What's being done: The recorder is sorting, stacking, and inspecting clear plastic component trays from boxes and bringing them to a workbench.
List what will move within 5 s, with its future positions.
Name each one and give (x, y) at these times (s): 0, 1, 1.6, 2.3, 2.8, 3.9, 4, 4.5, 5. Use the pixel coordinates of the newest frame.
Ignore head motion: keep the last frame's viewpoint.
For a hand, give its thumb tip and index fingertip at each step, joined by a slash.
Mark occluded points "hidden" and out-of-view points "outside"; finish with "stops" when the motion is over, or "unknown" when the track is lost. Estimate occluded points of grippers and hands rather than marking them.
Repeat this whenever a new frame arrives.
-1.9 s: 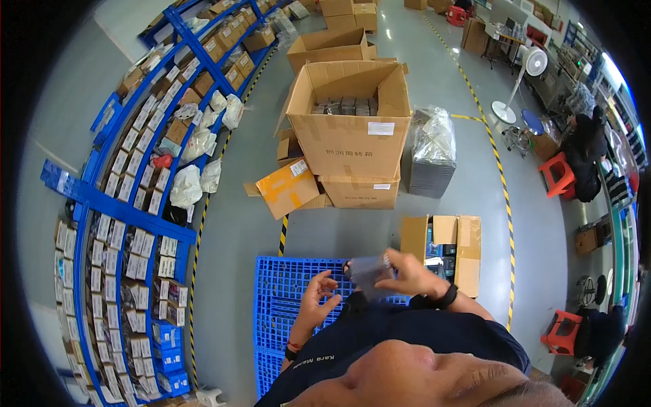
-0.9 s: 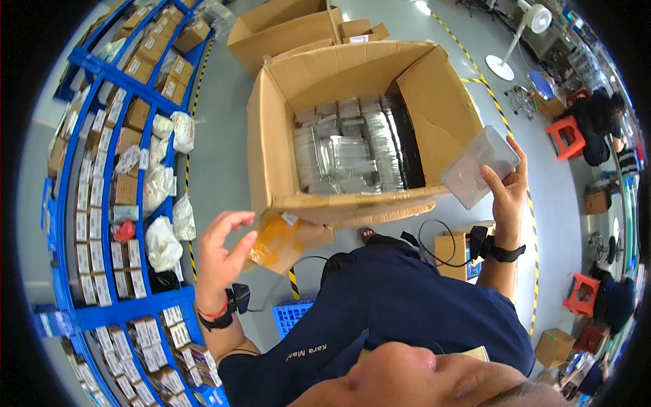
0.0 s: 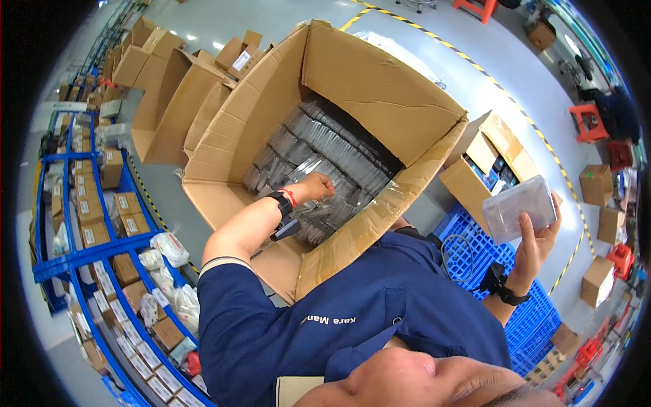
clear plastic tray: (519, 209) (416, 135) (352, 175) hidden hidden hidden hidden hidden hidden
clear plastic tray: (315, 178) (314, 135) (308, 186) hidden hidden hidden hidden hidden hidden
large open cardboard box of clear trays: (320, 158) (320, 158) (320, 158) (320, 150) (317, 182) (291, 305) (310, 307) (308, 318) (303, 323)
cardboard box with clear-taped flaps: (381, 198) (381, 198) (381, 198) (381, 198) (381, 198) (381, 198) (381, 198) (355, 173) (357, 183)
left hand: (331, 195)/(328, 194) (270, 155)/(280, 133) (293, 174)/(293, 163) (252, 220)/(251, 232) (262, 280)/(266, 280) (306, 376)/(306, 373) (311, 375)/(311, 372) (328, 377)/(329, 375) (321, 390)/(323, 389)
right hand: (524, 215)/(550, 195) (437, 135)/(444, 121) (345, 167)/(347, 131) (411, 61)/(417, 52) (386, 68)/(394, 58) (247, 260)/(247, 253) (246, 253)/(245, 240) (360, 180)/(363, 170) (403, 220)/(410, 214)

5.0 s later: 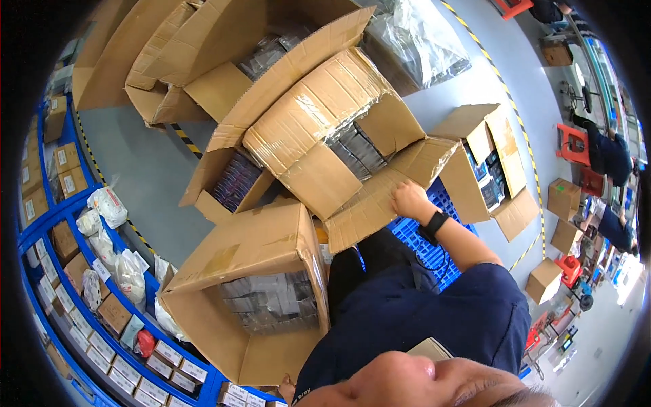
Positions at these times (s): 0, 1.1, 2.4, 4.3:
large open cardboard box of clear trays: (254, 295) (278, 303) (269, 298) (278, 282)
cardboard box with clear-taped flaps: (341, 148) (344, 146) (344, 146) (333, 135)
left hand: (283, 373)/(285, 371) (309, 389)/(305, 387) (296, 376)/(296, 373) (295, 358)/(295, 356)
right hand: (392, 203)/(399, 198) (353, 144)/(355, 143) (363, 147)/(356, 141) (348, 172)/(347, 157)

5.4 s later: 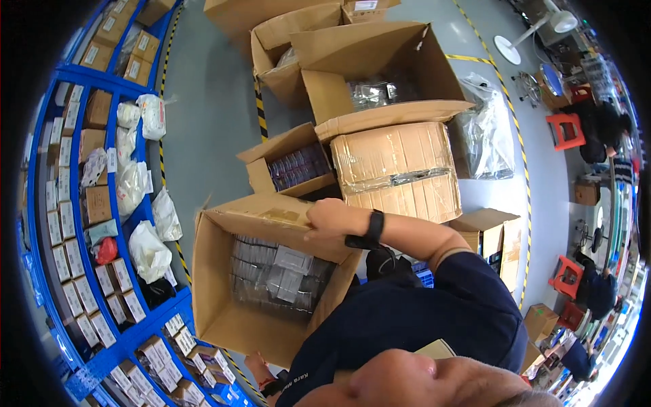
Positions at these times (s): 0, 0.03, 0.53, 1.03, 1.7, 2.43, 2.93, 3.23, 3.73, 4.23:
large open cardboard box of clear trays: (273, 275) (272, 276) (269, 261) (266, 243) (403, 188) (427, 180) (427, 176) (427, 173) hidden hidden
clear plastic tray: hidden hidden hidden hidden hidden hidden hidden (359, 205) (362, 199) (387, 172)
left hand: (255, 348)/(256, 348) (255, 349)/(256, 349) (233, 343)/(232, 341) (167, 356)/(171, 356) (233, 241)/(232, 247) (355, 262)/(332, 210) unknown
right hand: (305, 240)/(313, 225) (303, 243)/(312, 226) (315, 206)/(319, 201) (392, 186)/(398, 175) (551, 214)/(558, 215) (518, 178)/(528, 158) (367, 224)/(357, 218) (369, 211)/(358, 206) (382, 193)/(375, 192) (390, 165)/(389, 163)

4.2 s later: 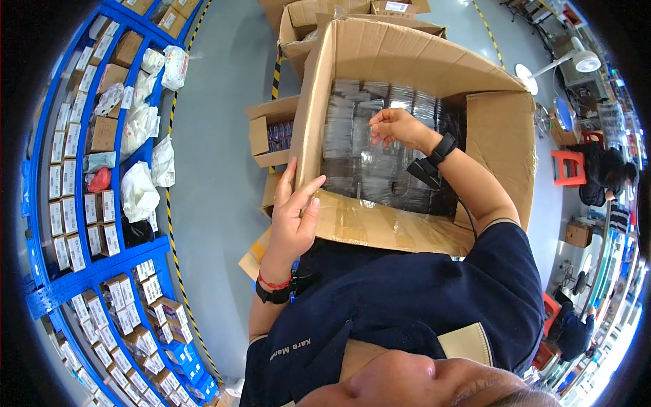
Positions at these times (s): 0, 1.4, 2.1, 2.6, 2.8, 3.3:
clear plastic tray: (370, 134) (390, 133) hidden hidden hidden hidden
right hand: (373, 128)/(374, 127) (412, 138)/(404, 133) (415, 122)/(403, 108) (296, 268)/(289, 260) (309, 226)/(309, 221) (314, 221)/(303, 203)

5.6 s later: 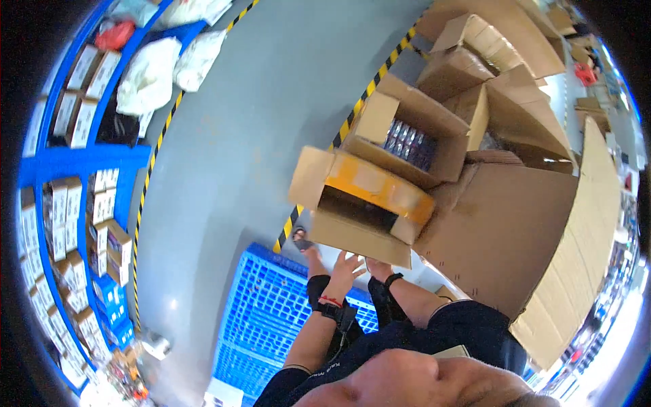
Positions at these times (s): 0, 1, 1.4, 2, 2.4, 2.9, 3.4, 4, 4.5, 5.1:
small clear plastic tray: hidden hidden hidden hidden hidden hidden hidden (454, 90) (439, 53) (400, 31)
left hand: (353, 260)/(354, 248) (158, 181)/(163, 179) (152, 85)/(151, 89) outside (384, 8)/(382, 12) (366, 8)/(363, 11) (367, 4)/(366, 3) (409, 27)/(407, 28) (433, 47)/(430, 51) (400, 28)/(398, 31)
right hand: (366, 264)/(368, 259) (331, 168)/(334, 172) (358, 120)/(360, 125) (368, 124)/(367, 133) (418, 57)/(416, 62) (442, 85)/(441, 88) (424, 108)/(431, 116) (458, 95)/(458, 97) (441, 54)/(439, 56) (419, 109)/(425, 113)

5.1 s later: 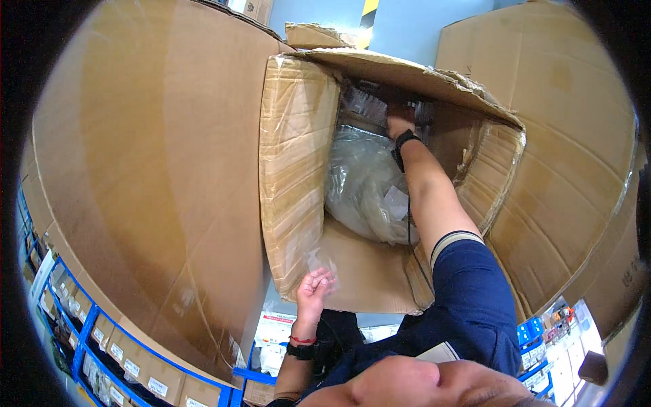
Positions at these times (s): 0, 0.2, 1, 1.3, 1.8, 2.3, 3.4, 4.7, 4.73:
small clear plastic tray: (320, 269) (322, 271) (331, 268) (332, 267) (334, 274) (337, 260) hidden hidden hidden
small clear plastic tray: hidden hidden hidden (399, 121) (412, 126) (403, 242) hidden hidden hidden
left hand: (325, 280)/(322, 270) (325, 278)/(323, 269) (336, 279)/(333, 270) (337, 278)/(335, 269) (338, 281)/(319, 256) (348, 279)/(352, 262) unknown
right hand: (392, 121)/(393, 104) (397, 125)/(398, 108) (398, 108)/(400, 109) (398, 115)/(399, 114) (420, 124)/(420, 127) (438, 230)/(433, 231) unknown

